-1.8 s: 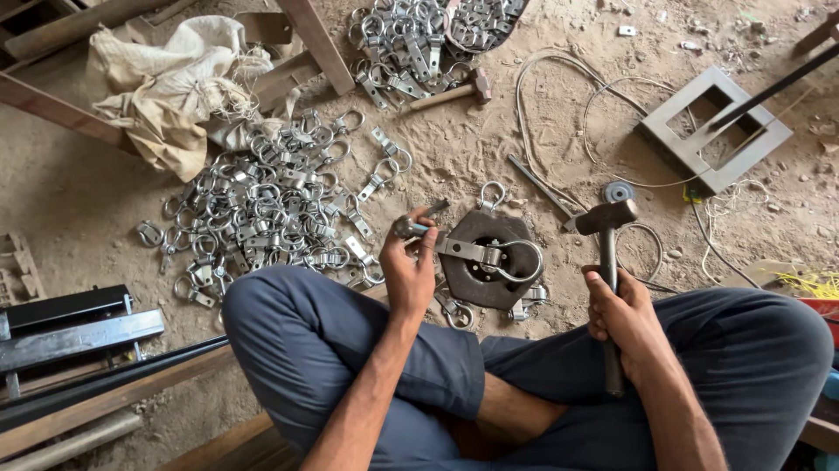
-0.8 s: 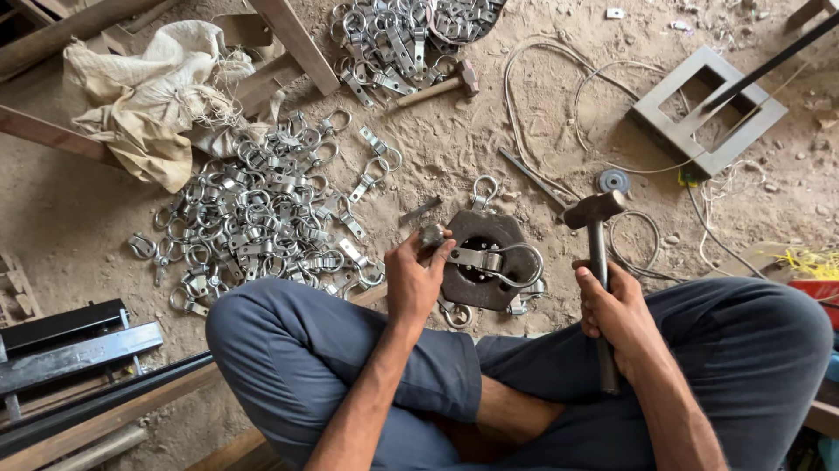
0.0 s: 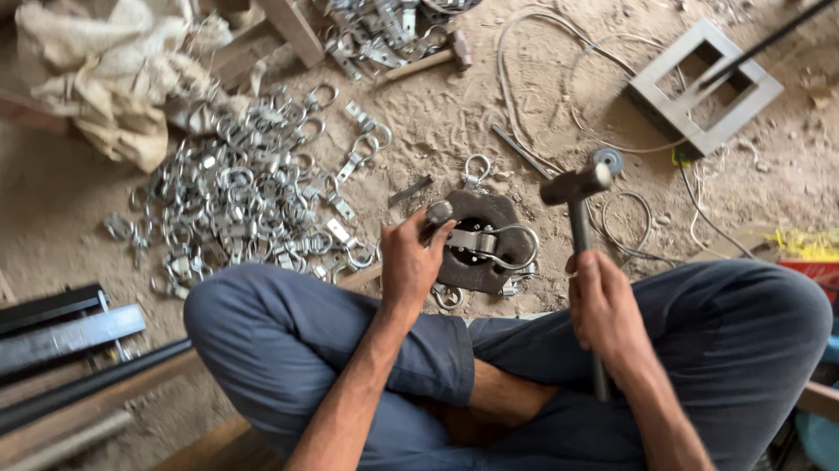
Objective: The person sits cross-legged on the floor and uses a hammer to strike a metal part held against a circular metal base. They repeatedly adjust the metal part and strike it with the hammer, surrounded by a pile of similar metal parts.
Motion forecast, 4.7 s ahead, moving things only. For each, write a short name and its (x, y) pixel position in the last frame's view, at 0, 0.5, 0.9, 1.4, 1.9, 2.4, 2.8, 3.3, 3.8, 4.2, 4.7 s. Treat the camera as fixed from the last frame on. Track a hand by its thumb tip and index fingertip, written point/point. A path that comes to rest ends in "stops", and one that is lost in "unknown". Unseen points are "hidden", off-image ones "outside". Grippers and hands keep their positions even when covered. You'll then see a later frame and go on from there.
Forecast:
dark-handled hammer: (582, 246) (546, 262) (549, 276) (567, 285) (550, 282) (478, 290) (596, 280) (598, 299) (593, 297) (577, 297) (496, 246)
steel chisel punch: (435, 218) (450, 222) (443, 216) (413, 229) (439, 233) (440, 247) (421, 231) (413, 224) (424, 211) (444, 215) (446, 213)
metal strap with ring: (485, 243) (493, 245) (489, 238) (488, 238) (488, 236) (504, 246) (491, 235) (488, 239) (493, 237) (492, 237) (489, 231)
left hand: (453, 224)/(445, 219) (459, 227)/(448, 214) (456, 221)/(444, 213) (437, 232)/(430, 222) (449, 241)/(441, 227) (452, 245)/(446, 233) (445, 232)/(437, 226) (438, 226)/(428, 222) (446, 218)/(437, 214) (456, 222)/(445, 212) (460, 218)/(446, 208)
right hand: (585, 255)/(567, 279) (519, 293)/(519, 282) (555, 292)/(543, 319) (572, 288)/(553, 310) (561, 289)/(542, 319) (494, 308)/(505, 315) (610, 301)/(581, 324) (609, 295)/(583, 320) (605, 293)/(577, 319) (585, 294)/(564, 326) (514, 281)/(524, 292)

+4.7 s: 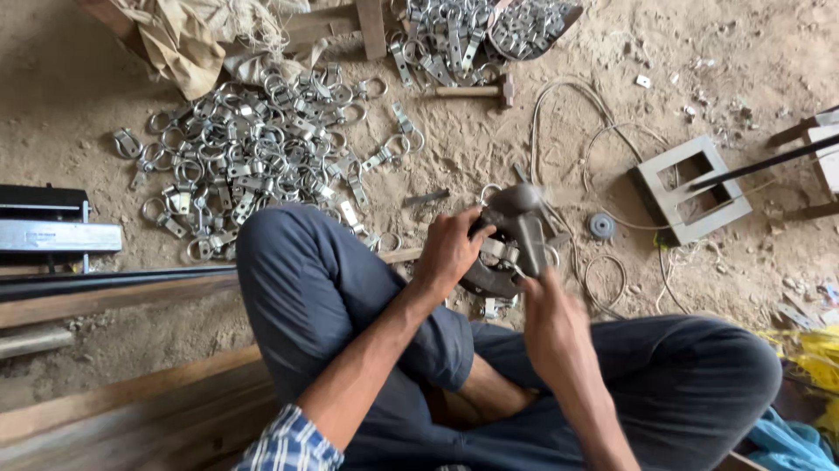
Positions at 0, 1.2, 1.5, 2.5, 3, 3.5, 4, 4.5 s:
dark-handled hammer: (532, 256) (616, 309) (624, 288) (620, 293) (620, 297) (566, 292) (580, 295) (661, 290)
steel chisel punch: (480, 222) (425, 215) (426, 216) (441, 214) (453, 227) (479, 241) (474, 226) (413, 206)
left hand: (492, 229)/(481, 218) (443, 227)/(434, 226) (444, 230)/(435, 227) (459, 225)/(460, 220) (471, 234)/(469, 226) (481, 244)/(480, 226) (480, 235)/(476, 224) (431, 207)/(434, 208)
right hand: (543, 290)/(547, 303) (610, 287)/(605, 303) (629, 273)/(622, 285) (625, 277)/(617, 291) (629, 283)/(613, 298) (570, 322)/(564, 334) (583, 308)/(565, 324) (668, 285)/(642, 298)

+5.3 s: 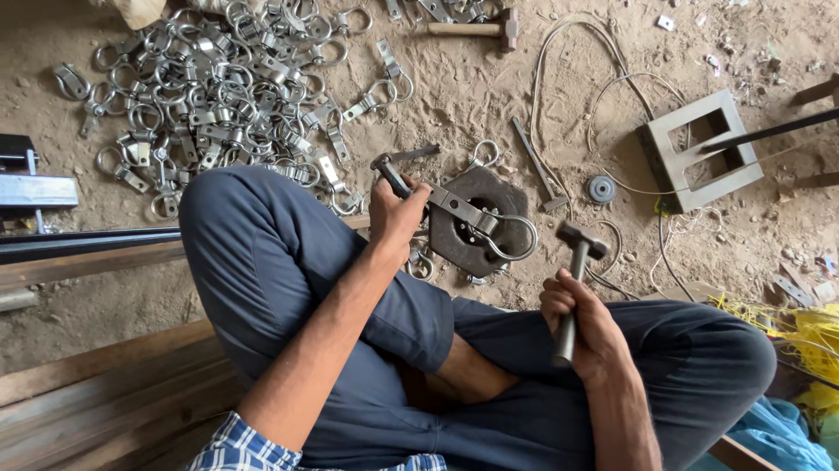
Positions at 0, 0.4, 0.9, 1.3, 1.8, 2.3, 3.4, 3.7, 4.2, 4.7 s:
steel chisel punch: (393, 179) (401, 185) (398, 189) (378, 180) (388, 175) (419, 162) (455, 179) stops
metal strap with ring: (482, 220) (489, 223) (493, 222) (493, 225) (495, 226) (500, 226) (505, 223) stops
left hand: (425, 187)/(415, 188) (429, 189)/(423, 199) (428, 194)/(421, 201) (403, 191)/(400, 182) (400, 187)/(396, 168) (435, 171)/(431, 152) (463, 193)/(468, 181) (464, 194)/(468, 181) (462, 199)/(468, 189) (469, 197)/(471, 185)
right hand: (570, 271)/(569, 278) (554, 282)/(558, 274) (555, 282)/(561, 274) (554, 287)/(561, 277) (555, 286)/(562, 278) (555, 285)/(563, 277) (553, 282)/(561, 279) (552, 281)/(561, 278) (555, 281)/(567, 288) (559, 281)/(565, 280)

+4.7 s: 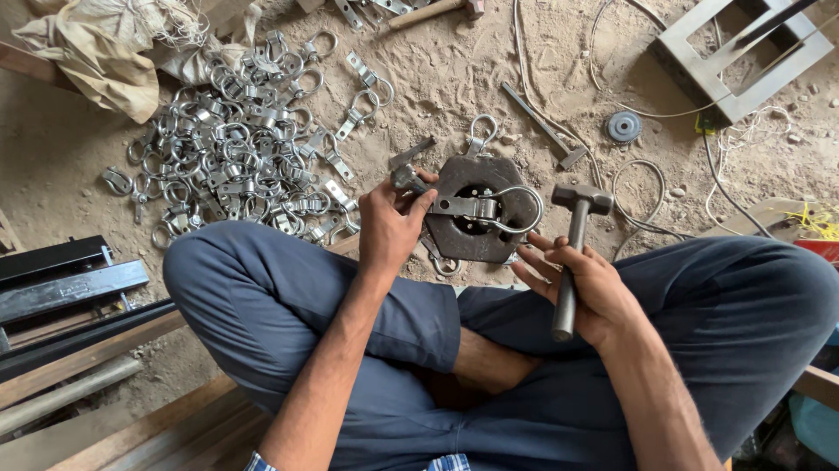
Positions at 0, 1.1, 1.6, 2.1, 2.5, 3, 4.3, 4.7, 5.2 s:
dark-handled hammer: (573, 249) (501, 241) (589, 276) (584, 270) (527, 266) (537, 248) (621, 207) (608, 218) (601, 223)
steel chisel punch: (413, 184) (433, 185) (403, 195) (410, 206) (436, 195) (448, 215) (381, 200) stops
metal strap with ring: (482, 208) (475, 218) (475, 211) (479, 209) (474, 205) (483, 228) (480, 208) stops
left hand: (433, 193)/(431, 182) (444, 195)/(441, 188) (428, 202)/(423, 191) (436, 211)/(432, 200) (445, 208)/(434, 185) (453, 221)/(444, 201) (409, 202)/(406, 210) stops
right hand: (551, 251)/(556, 248) (503, 266)/(511, 264) (594, 288)/(572, 307) (589, 279)/(565, 300) (544, 282)/(528, 302) (543, 270)/(540, 273) (621, 196)/(607, 218) (613, 198)/(603, 215) (605, 201)/(595, 219)

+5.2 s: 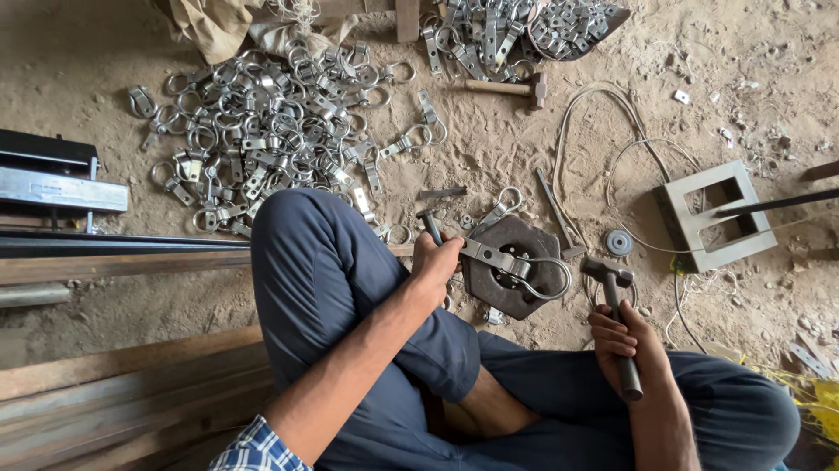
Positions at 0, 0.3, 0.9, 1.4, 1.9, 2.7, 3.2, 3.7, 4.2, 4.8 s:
dark-handled hammer: (616, 317) (612, 313) (609, 300) (595, 287) (581, 286) (586, 332) (613, 373) (612, 379) (615, 377) (621, 374)
steel chisel punch: (431, 226) (431, 224) (439, 227) (449, 225) (475, 233) (452, 232) (456, 228) (468, 232) (524, 230) (511, 211)
metal strap with ring: (515, 266) (516, 264) (523, 256) (540, 275) (533, 264) (514, 261) (490, 278) (489, 289) (524, 267) (527, 256)
left hand: (460, 239)/(451, 242) (468, 232)/(454, 240) (472, 234)/(456, 240) (485, 234)/(465, 240) (513, 259)/(488, 252) (493, 239)/(469, 249) (484, 234)/(466, 243) (499, 251)/(477, 251) (537, 259)/(525, 241) (528, 228)/(525, 223)
right hand: (624, 299)/(614, 311) (619, 296)/(604, 311) (557, 307)/(586, 312) (533, 289)/(564, 303) (542, 284)/(549, 303) (518, 338)/(544, 350) (550, 379)/(573, 390) (548, 378)/(573, 390) (555, 371)/(577, 387) (563, 367)/(581, 382)

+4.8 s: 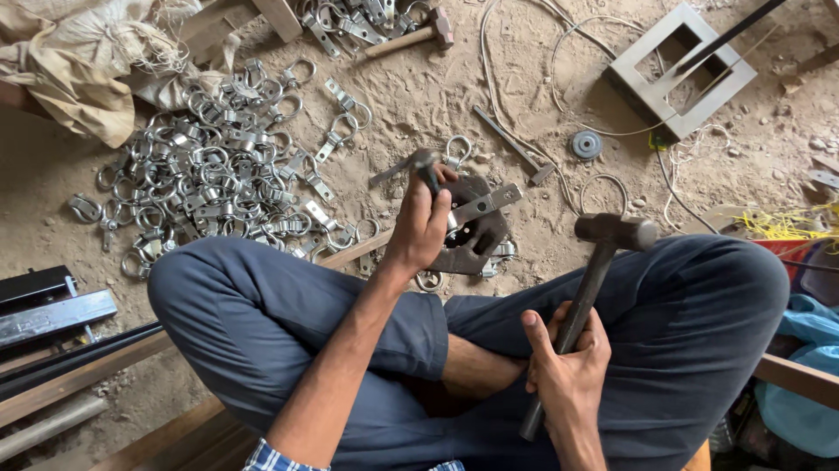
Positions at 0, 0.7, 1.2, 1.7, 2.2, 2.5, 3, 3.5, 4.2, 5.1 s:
dark-handled hammer: (586, 296) (588, 294) (590, 294) (583, 293) (671, 261) (555, 253) (618, 305) (609, 293) (544, 281) (549, 271)
steel chisel punch: (430, 177) (467, 191) (473, 186) (478, 186) (494, 189) (485, 194) (461, 207) (483, 222) (496, 214) (404, 204)
metal strap with ring: (464, 213) (473, 216) (473, 215) (475, 214) (453, 226) (456, 230) (466, 221) (465, 225) (455, 230) (457, 227)
left hand: (451, 187)/(450, 182) (494, 196)/(489, 185) (494, 192)/(485, 189) (500, 195)/(487, 188) (499, 198)/(492, 194) (499, 201)/(490, 192) (486, 211)/(483, 195) (501, 224)/(499, 201) (503, 225)/(500, 201) (432, 258)/(408, 201)
right hand: (527, 312)/(553, 318) (530, 309)/(556, 317) (532, 307)/(557, 315) (540, 304)/(554, 317) (605, 308)/(589, 307) (558, 283)/(539, 306) (625, 326)/(585, 339) (617, 316)/(581, 332) (538, 318)/(541, 318) (571, 245)/(554, 264)

